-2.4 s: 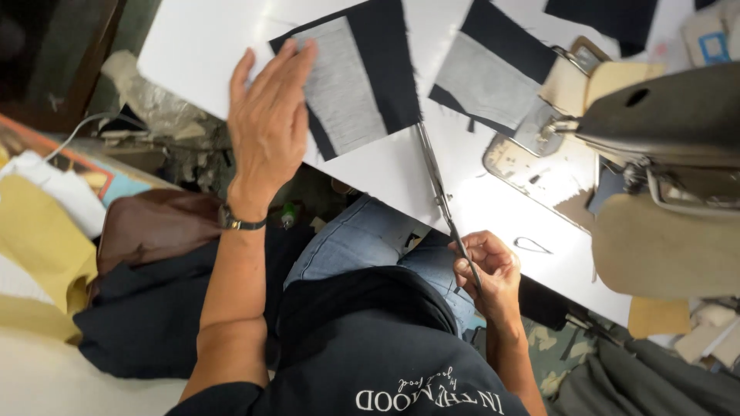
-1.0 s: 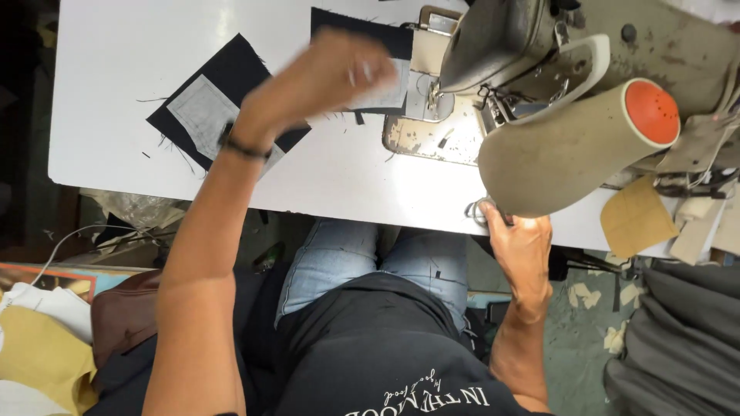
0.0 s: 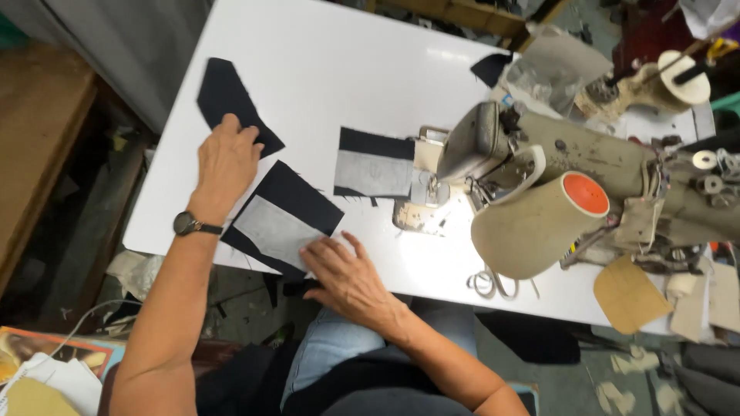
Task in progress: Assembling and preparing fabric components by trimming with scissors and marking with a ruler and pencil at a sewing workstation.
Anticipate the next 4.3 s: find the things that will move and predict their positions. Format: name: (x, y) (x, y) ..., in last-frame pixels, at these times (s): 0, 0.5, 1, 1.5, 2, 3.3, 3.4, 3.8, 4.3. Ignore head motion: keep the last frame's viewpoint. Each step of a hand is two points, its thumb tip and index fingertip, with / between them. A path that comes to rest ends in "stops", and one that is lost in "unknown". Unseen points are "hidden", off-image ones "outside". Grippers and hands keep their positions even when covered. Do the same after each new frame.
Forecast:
dark fabric piece with grey pocket-flap patch: (283, 222) (394, 256) (427, 261) (419, 254) (407, 287) (303, 228) (304, 229) (315, 234) (318, 228)
plain dark fabric strip: (235, 107) (275, 198) (277, 209) (269, 233) (269, 233) (269, 233) (269, 233) hidden hidden
left hand: (259, 147)/(255, 135) (343, 194)/(329, 187) (297, 172)/(308, 161) (352, 248)/(354, 264) (388, 273)/(405, 289) (304, 206)/(272, 209) (305, 206)/(278, 207) (309, 213)/(280, 214) (296, 210)/(269, 217)
right hand: (303, 295)/(304, 247) (432, 291)/(415, 287) (471, 285)/(459, 279) (462, 246)/(455, 238) (441, 310)/(442, 277) (347, 247)/(362, 232) (343, 248)/(359, 237) (348, 244)/(359, 223) (348, 242)/(366, 218)

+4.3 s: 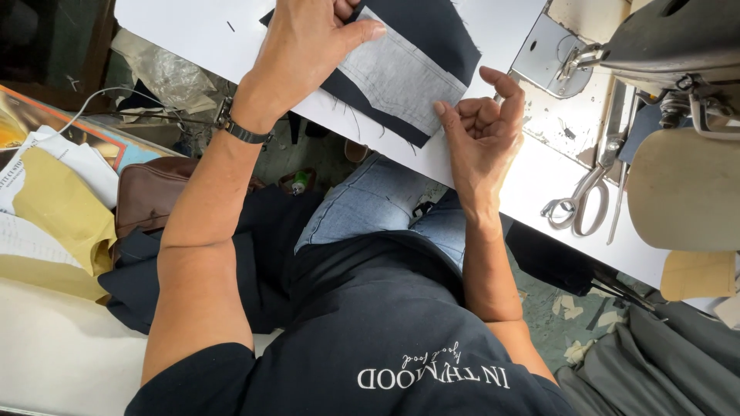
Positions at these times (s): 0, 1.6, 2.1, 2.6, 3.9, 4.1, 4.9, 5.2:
dark fabric piece with grey pocket-flap patch: (402, 69) (403, 77) (407, 79) (408, 66) (412, 66) (411, 66) (412, 52) (422, 54)
plain dark fabric strip: (365, 57) (365, 57) (365, 57) (365, 57) (365, 57) (365, 57) (365, 57) (330, 5)
right hand: (438, 104)/(482, 76) (441, 110)/(446, 112) (444, 109)/(446, 113) (443, 108)/(443, 112) (447, 110)/(446, 105) (466, 105)/(456, 101) (427, 114)/(445, 110) (435, 114)/(449, 108)

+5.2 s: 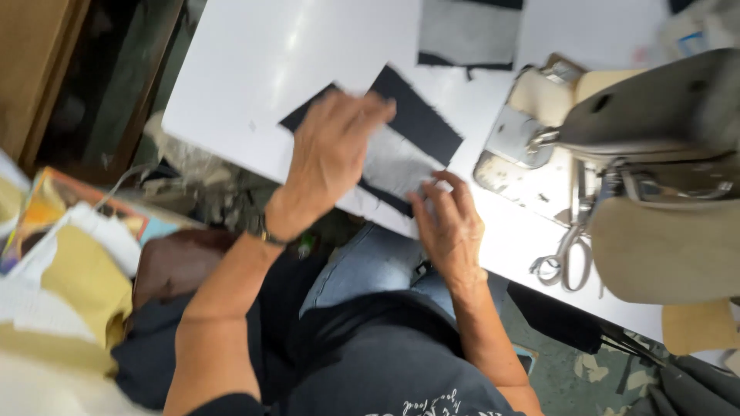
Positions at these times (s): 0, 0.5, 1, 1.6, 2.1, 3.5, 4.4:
dark fabric piece with grey pocket-flap patch: (401, 144) (404, 152) (444, 136) (452, 139) (412, 119) stops
plain dark fabric strip: (324, 121) (339, 150) (380, 138) (388, 138) (337, 119) stops
left hand: (347, 120)/(385, 100) (409, 193)/(437, 176) (456, 191)/(475, 170) (472, 182)/(493, 155) (362, 31)/(355, 18) (527, 314)/(549, 316) (424, 153)/(436, 136)
right hand: (416, 189)/(428, 184) (434, 197)/(439, 188) (540, 231)/(541, 226) (541, 226)/(550, 217) (543, 230)/(556, 222) (606, 269)/(600, 270) (596, 257)/(603, 250)

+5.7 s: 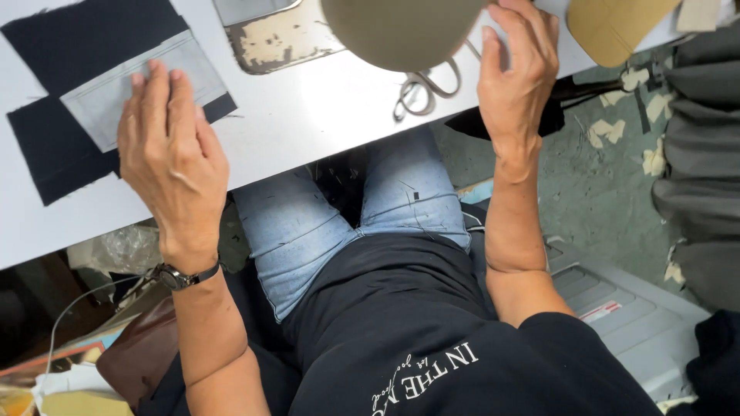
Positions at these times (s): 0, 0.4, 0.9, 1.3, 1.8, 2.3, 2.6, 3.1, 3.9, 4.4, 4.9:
dark fabric piece with grey pocket-flap patch: (127, 72) (127, 72) (127, 72) (127, 72) (127, 72) (131, 112) (146, 134) (145, 151) (148, 143) stops
plain dark fabric strip: (67, 144) (67, 144) (67, 144) (67, 144) (67, 144) (69, 177) (95, 199) (93, 209) stops
clear plastic ruler: hidden hidden hidden hidden hidden (523, 21) (461, 160) (234, 174) (241, 169) (235, 163) (229, 161)
left hand: (191, 103)/(182, 74) (192, 102)/(184, 73) (182, 108)/(175, 79) (176, 109)/(172, 84) (184, 111)/(166, 85) (180, 141)/(163, 119) (173, 163)/(182, 146) (227, 154)/(181, 127) (237, 168)/(194, 138) (241, 170)/(194, 132) (240, 169)/(197, 132)
right hand: (496, 25)/(490, 12) (461, 26)/(462, 20) (458, 3)/outside outside outside (566, 115)/(570, 104) (499, 186)/(500, 168) (318, 241)/(305, 220) (439, 1)/(459, 0) (466, 16)/outside outside

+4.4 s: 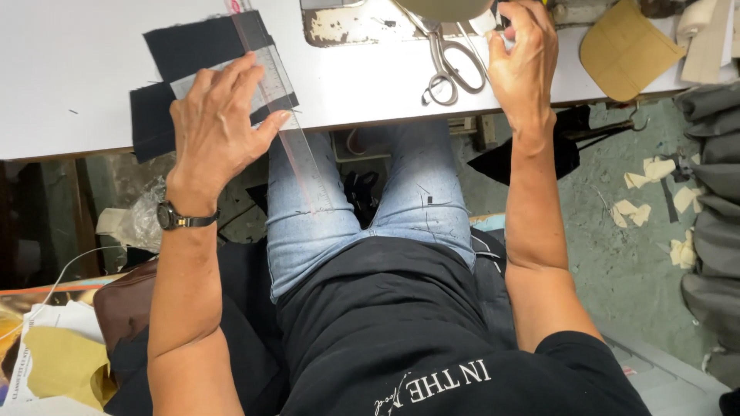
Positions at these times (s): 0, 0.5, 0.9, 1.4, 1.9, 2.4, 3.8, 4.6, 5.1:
clear plastic ruler: (281, 106) (277, 104) (277, 110) (280, 109) (283, 113) (281, 104) (270, 93) (267, 86) (266, 87)
yellow pencil: hidden hidden hidden (500, 31) (433, 47) (393, 32) (340, 83) (330, 87) (337, 80)
left hand: (285, 114)/(258, 69) (284, 113)/(260, 71) (283, 113)/(251, 67) (285, 112)/(254, 73) (284, 111)/(249, 71) (288, 111)/(253, 68) (287, 110)/(250, 63) (284, 108)/(249, 57) (284, 107)/(249, 57)
right hand: (494, 33)/(498, 4) (492, 16)/(481, 1) (452, 3)/outside (537, 34)/(532, 43) (444, 43)/(441, 51) (398, 11)/(406, 25) (309, 78)/(309, 74) (297, 79)/(295, 74) (300, 77)/(298, 71)

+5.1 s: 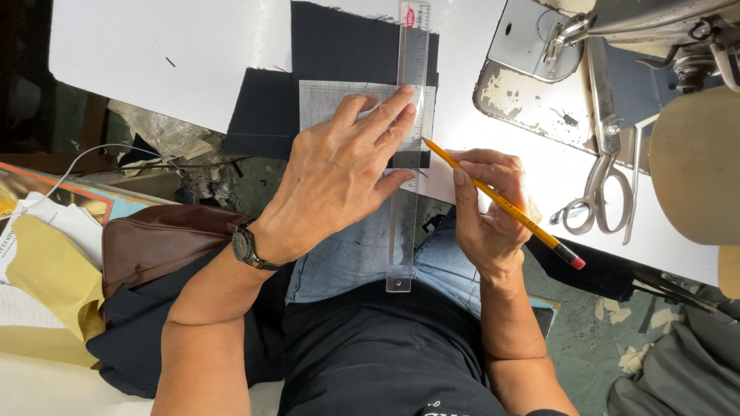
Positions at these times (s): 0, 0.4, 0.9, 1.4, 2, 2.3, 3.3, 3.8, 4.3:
clear plastic ruler: (407, 146) (406, 143) (407, 140) (406, 144) (406, 144) (406, 143) (405, 154) (405, 153) (393, 162)
yellow pencil: (503, 203) (501, 204) (508, 158) (509, 204) (509, 204) (512, 196) (428, 193) (430, 192) (425, 197)
right hand: (458, 168)/(462, 167) (458, 169)/(465, 168) (460, 129)/(466, 127) (456, 165)/(461, 167) (456, 164)/(461, 167) (459, 158)/(465, 161) (436, 165)/(408, 136) (443, 164)/(408, 138) (433, 167)/(406, 148)

